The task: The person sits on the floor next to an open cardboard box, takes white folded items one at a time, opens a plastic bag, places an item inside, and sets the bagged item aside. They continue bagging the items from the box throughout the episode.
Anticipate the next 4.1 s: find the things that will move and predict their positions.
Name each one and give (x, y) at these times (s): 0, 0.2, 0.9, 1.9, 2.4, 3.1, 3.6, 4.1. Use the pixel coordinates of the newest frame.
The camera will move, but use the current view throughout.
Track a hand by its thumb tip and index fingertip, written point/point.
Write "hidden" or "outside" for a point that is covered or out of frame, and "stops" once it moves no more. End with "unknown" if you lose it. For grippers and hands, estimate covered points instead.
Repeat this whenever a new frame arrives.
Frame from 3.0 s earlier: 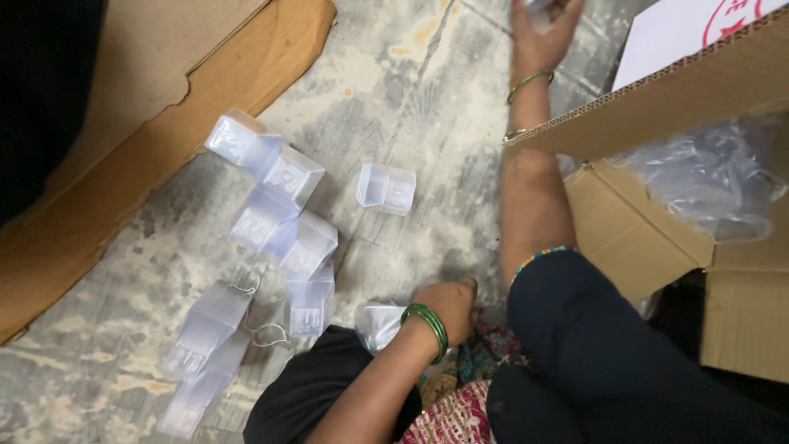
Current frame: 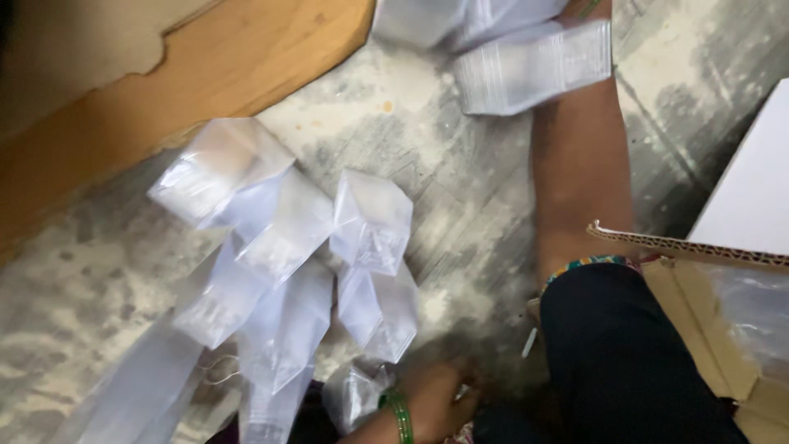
stack of clear plastic containers: hidden (502, 120) (439, 231) (420, 248) (442, 279) (490, 345) stops
stack of clear plastic containers: hidden (487, 51) (414, 206) (400, 263) stops
stack of clear plastic containers: hidden (398, 63) (332, 204) (317, 197) stops
thin clear plastic bag: (357, 392) (363, 387) (382, 342) (416, 411) (448, 352) (448, 397) (440, 385) (435, 383)
left hand: (476, 398)/(478, 387) (483, 399)/(481, 388) (475, 388)/(462, 362) (492, 399)/(496, 388) (494, 344)/(506, 339) (473, 366)/(478, 351) (453, 316)/(447, 320) (454, 308)/(455, 317)

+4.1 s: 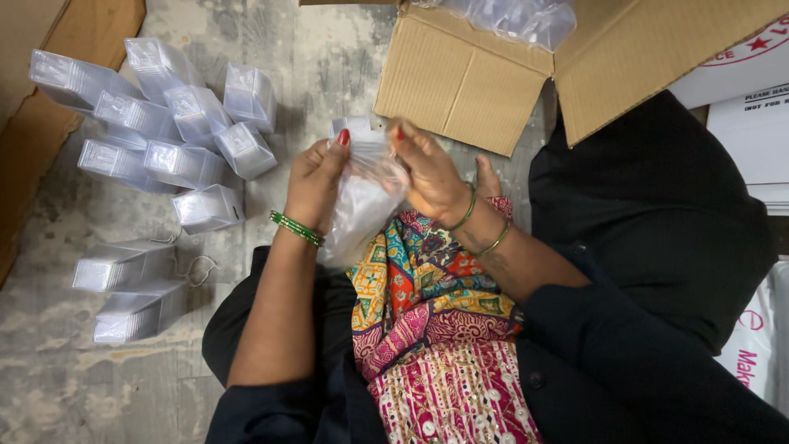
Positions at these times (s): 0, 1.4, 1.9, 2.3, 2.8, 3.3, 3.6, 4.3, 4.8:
stack of clear plastic containers: (355, 128) (364, 172) (368, 167) (361, 159) (339, 165) hidden hidden hidden hidden
stack of clear plastic containers: (249, 96) (251, 92) (298, 102) (388, 66) (367, 135) (377, 133) stops
thin clear plastic bag: (364, 197) (367, 174) (373, 167) (366, 160) hidden hidden hidden hidden hidden
thin clear plastic bag: hidden hidden hidden hidden (322, 220) (358, 209) (371, 208) (377, 207) (382, 208)
left hand: (340, 141)/(350, 151) (318, 164)/(314, 162) (354, 196)/(345, 151) (348, 184)/(335, 144) (322, 153)/(323, 143) (338, 162)/(337, 124) (362, 174)/(366, 160) (359, 154)/(365, 158) (364, 155)/(368, 179)
right hand: (402, 138)/(395, 148) (260, 116)/(223, 66) (315, 135)/(296, 89) (387, 124)/(373, 65) (385, 161)/(379, 104) (390, 172)/(394, 171) (400, 158)/(407, 155) (407, 151)/(409, 155) (412, 158)/(408, 159)

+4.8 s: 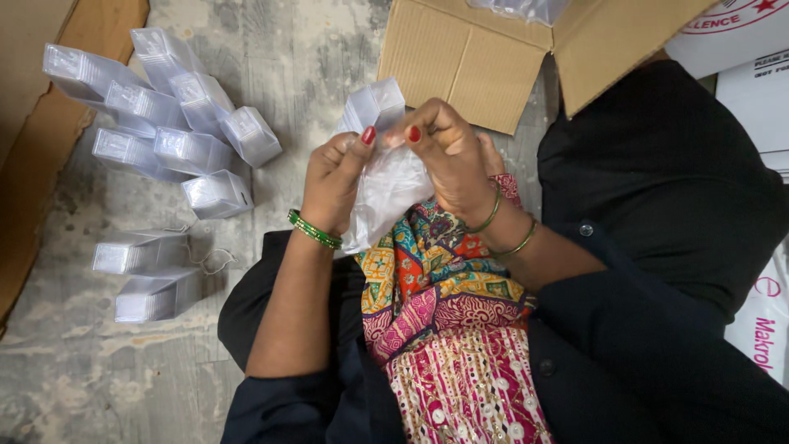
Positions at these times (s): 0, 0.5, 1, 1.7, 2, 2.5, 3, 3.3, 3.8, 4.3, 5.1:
stack of clear plastic containers: (375, 105) (375, 105) (375, 105) (375, 105) (375, 105) (377, 118) (380, 151) (458, 79) outside hidden hidden
stack of clear plastic containers: (250, 136) (250, 136) (250, 136) (250, 136) (250, 136) (250, 136) (250, 136) (250, 136) (250, 136) (250, 136) (332, 75)
thin clear plastic bag: (386, 187) (396, 199) (368, 142) (364, 144) (372, 137) (372, 129) (380, 156) (455, 83) outside hidden hidden
thin clear plastic bag: hidden hidden hidden hidden hidden hidden hidden hidden hidden (387, 239) (358, 167)
left hand: (367, 136)/(371, 160) (362, 155)/(369, 170) (328, 101)/(329, 112) (331, 119)/(334, 119) (337, 124)/(335, 131) (333, 149)/(328, 141) (345, 156)/(347, 137) (358, 150)/(357, 138) (364, 153)/(358, 143) (388, 214)/(384, 207) (329, 111)/(342, 104)
right hand: (413, 134)/(410, 137) (454, 166)/(440, 161) (411, 79)/(407, 84) (396, 80)/(403, 89) (387, 125)/(377, 112) (374, 148)/(369, 90) (363, 178)/(364, 160) (395, 151)/(414, 128) outside (328, 142)/(326, 96) (332, 109)/(332, 53)

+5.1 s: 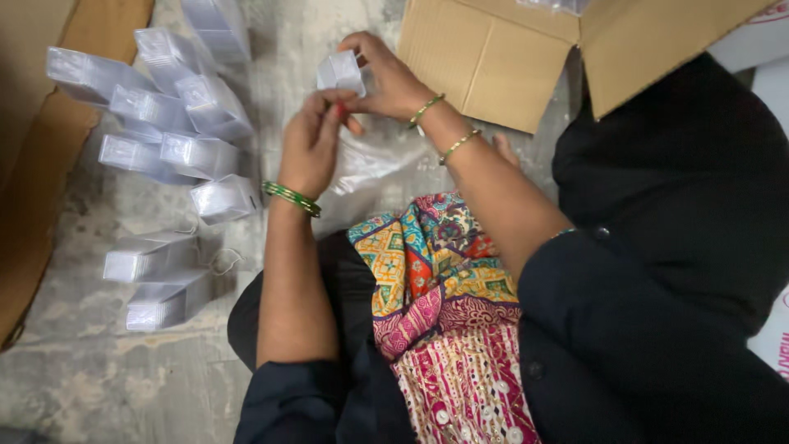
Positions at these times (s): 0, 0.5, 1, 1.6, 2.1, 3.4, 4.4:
stack of clear plastic containers: (341, 74) (352, 76) (352, 76) (352, 76) (352, 76) (324, 94) hidden
stack of clear plastic containers: (218, 27) (218, 27) (218, 27) (218, 27) (218, 27) (316, 74) (347, 88)
thin clear plastic bag: (367, 166) (362, 155) (362, 152) (367, 124) (330, 124) (366, 143) hidden
left hand: (339, 108)/(352, 101) (335, 99)/(329, 84) (329, 108)/(337, 128) (329, 98)/(324, 105) (308, 117)/(291, 114) (355, 172)/(342, 126) (344, 158)/(341, 149)
right hand: (342, 104)/(342, 45) (371, 122)/(378, 123) (375, 109)/(381, 113) (365, 53)/(358, 43) (353, 99)/(344, 87) (319, 113)/(312, 61) (380, 137)/(380, 76)

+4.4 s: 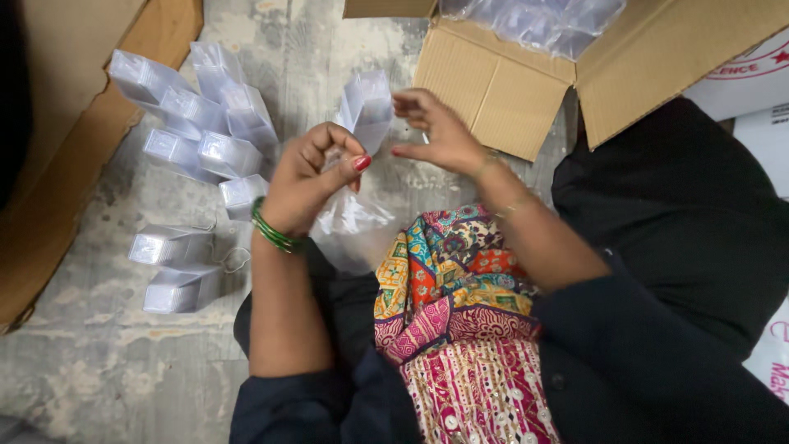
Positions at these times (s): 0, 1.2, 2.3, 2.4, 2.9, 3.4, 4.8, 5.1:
stack of clear plastic containers: (366, 106) (366, 106) (358, 120) (358, 125) (382, 133) (536, 34) hidden hidden
thin clear plastic bag: (354, 222) (387, 185) (354, 129) (350, 129) (384, 135) (537, 33) hidden hidden
thin clear plastic bag: hidden hidden hidden hidden hidden (360, 188) (368, 174) (371, 154)
left hand: (361, 164)/(358, 156) (345, 129)/(347, 155) (322, 140)/(315, 141) (320, 138)/(307, 136) (345, 134)/(332, 121) (359, 127)/(348, 123) (367, 111)/(390, 115) (355, 103)/(379, 102)
right hand: (392, 152)/(395, 98) (405, 148)/(402, 152) (375, 154)/(363, 81) (352, 157)/(350, 99) (363, 182)/(372, 151) (560, 7)/(541, 17) (388, 111)/(392, 73) (391, 166)/(390, 142)

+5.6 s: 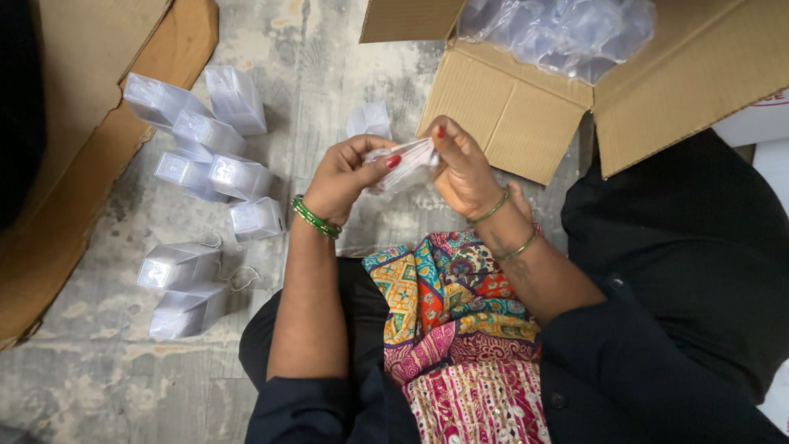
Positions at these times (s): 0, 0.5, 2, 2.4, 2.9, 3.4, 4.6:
stack of clear plastic containers: (235, 100) (235, 100) (235, 100) (235, 100) (243, 94) (349, 91) (382, 151)
stack of clear plastic containers: (370, 121) (370, 121) (375, 132) (383, 146) (395, 167) (391, 173) (361, 175)
thin clear plastic bag: (402, 168) (395, 184) (388, 132) (392, 144) (404, 168) (397, 173) (361, 176)
left hand: (389, 163)/(394, 154) (380, 181)/(377, 197) (391, 156)/(349, 107) (383, 175)/(360, 142) (381, 195)/(375, 156) (379, 198)/(368, 160) (359, 198)/(331, 163)
right hand: (442, 135)/(433, 145) (442, 146)/(439, 155) (397, 135)/(387, 118) (353, 103)/(349, 57) (284, 125)/(257, 76) (357, 128)/(359, 78) (367, 172)/(366, 101)

